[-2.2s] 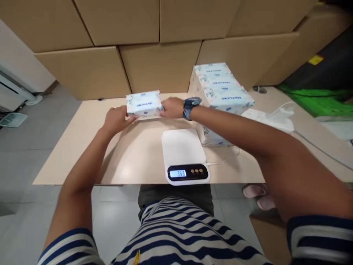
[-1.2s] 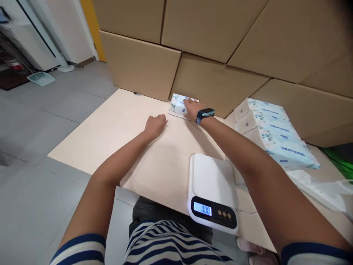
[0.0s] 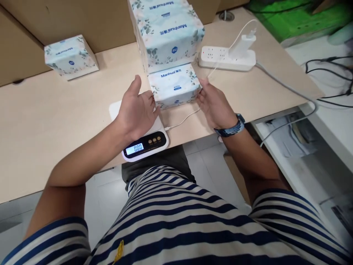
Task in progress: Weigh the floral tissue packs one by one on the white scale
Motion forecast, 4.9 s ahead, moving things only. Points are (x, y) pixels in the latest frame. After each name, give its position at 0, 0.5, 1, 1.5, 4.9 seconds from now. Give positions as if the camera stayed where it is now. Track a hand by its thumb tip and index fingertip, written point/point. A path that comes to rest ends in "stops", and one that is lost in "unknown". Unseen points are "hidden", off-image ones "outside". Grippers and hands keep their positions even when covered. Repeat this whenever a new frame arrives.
floral tissue pack: (174, 85) (140, 77) (138, 110) (138, 107) (24, 43)
right hand: (206, 81)/(196, 74) (194, 109)/(179, 86) (175, 112)/(161, 103) (171, 111)/(160, 97) (63, 79)/(46, 41)

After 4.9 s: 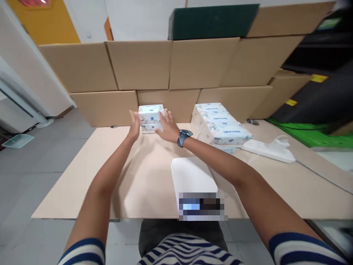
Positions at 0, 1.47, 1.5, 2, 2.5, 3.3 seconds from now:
floral tissue pack: (151, 114) (160, 112) stops
floral tissue pack: (227, 133) (231, 127) (231, 128) (198, 164) (202, 166) (206, 166)
left hand: (139, 112)/(131, 110) (240, 130)/(214, 119) (246, 130)/(219, 117) (186, 169)/(185, 154) (187, 177)/(184, 158) (169, 195)/(170, 169)

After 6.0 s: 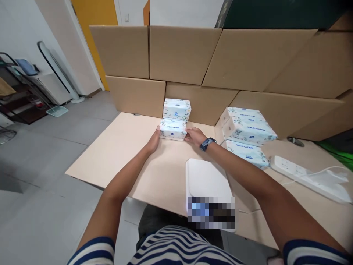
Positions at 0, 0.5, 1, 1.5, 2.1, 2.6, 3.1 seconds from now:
floral tissue pack: (247, 153) (247, 153) (247, 153) (247, 153) (240, 147) (210, 169) (216, 170)
left hand: (158, 125)/(162, 122) (157, 121)/(164, 120) (159, 121)/(165, 120) (160, 125)/(151, 118) unknown
right hand: (182, 126)/(182, 128) (180, 124)/(180, 126) (183, 123)/(183, 125) (211, 166)/(227, 142) (293, 150)/(269, 145) (254, 196)/(237, 175) (253, 196)/(243, 178)

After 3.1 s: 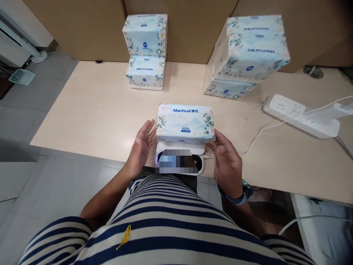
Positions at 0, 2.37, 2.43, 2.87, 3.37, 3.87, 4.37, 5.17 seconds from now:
floral tissue pack: (185, 124) (140, 56) (139, 53) (138, 50) stops
floral tissue pack: (255, 57) (255, 57) (255, 57) (255, 57) (256, 39) (183, 121) (191, 122) (192, 123)
right hand: (214, 146)/(211, 129) (138, 58)/(146, 46) (136, 58)/(144, 45) (176, 58)/(187, 45) unknown

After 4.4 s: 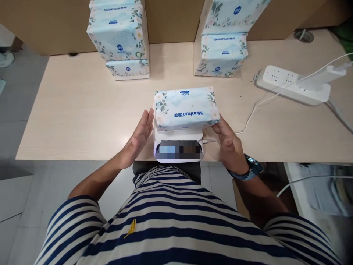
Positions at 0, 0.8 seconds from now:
right hand: (226, 141)/(213, 109) (220, 144)/(208, 110)

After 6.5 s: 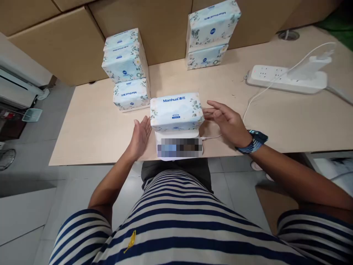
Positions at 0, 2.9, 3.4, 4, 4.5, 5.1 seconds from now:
floral tissue pack: (176, 112) (174, 111) hidden (121, 84) (119, 81) (119, 81)
white digital scale: (178, 141) (178, 141) (178, 141) (178, 141) (178, 141) (167, 130)
right hand: (213, 111)/(204, 99) (186, 124)/(187, 101) unknown

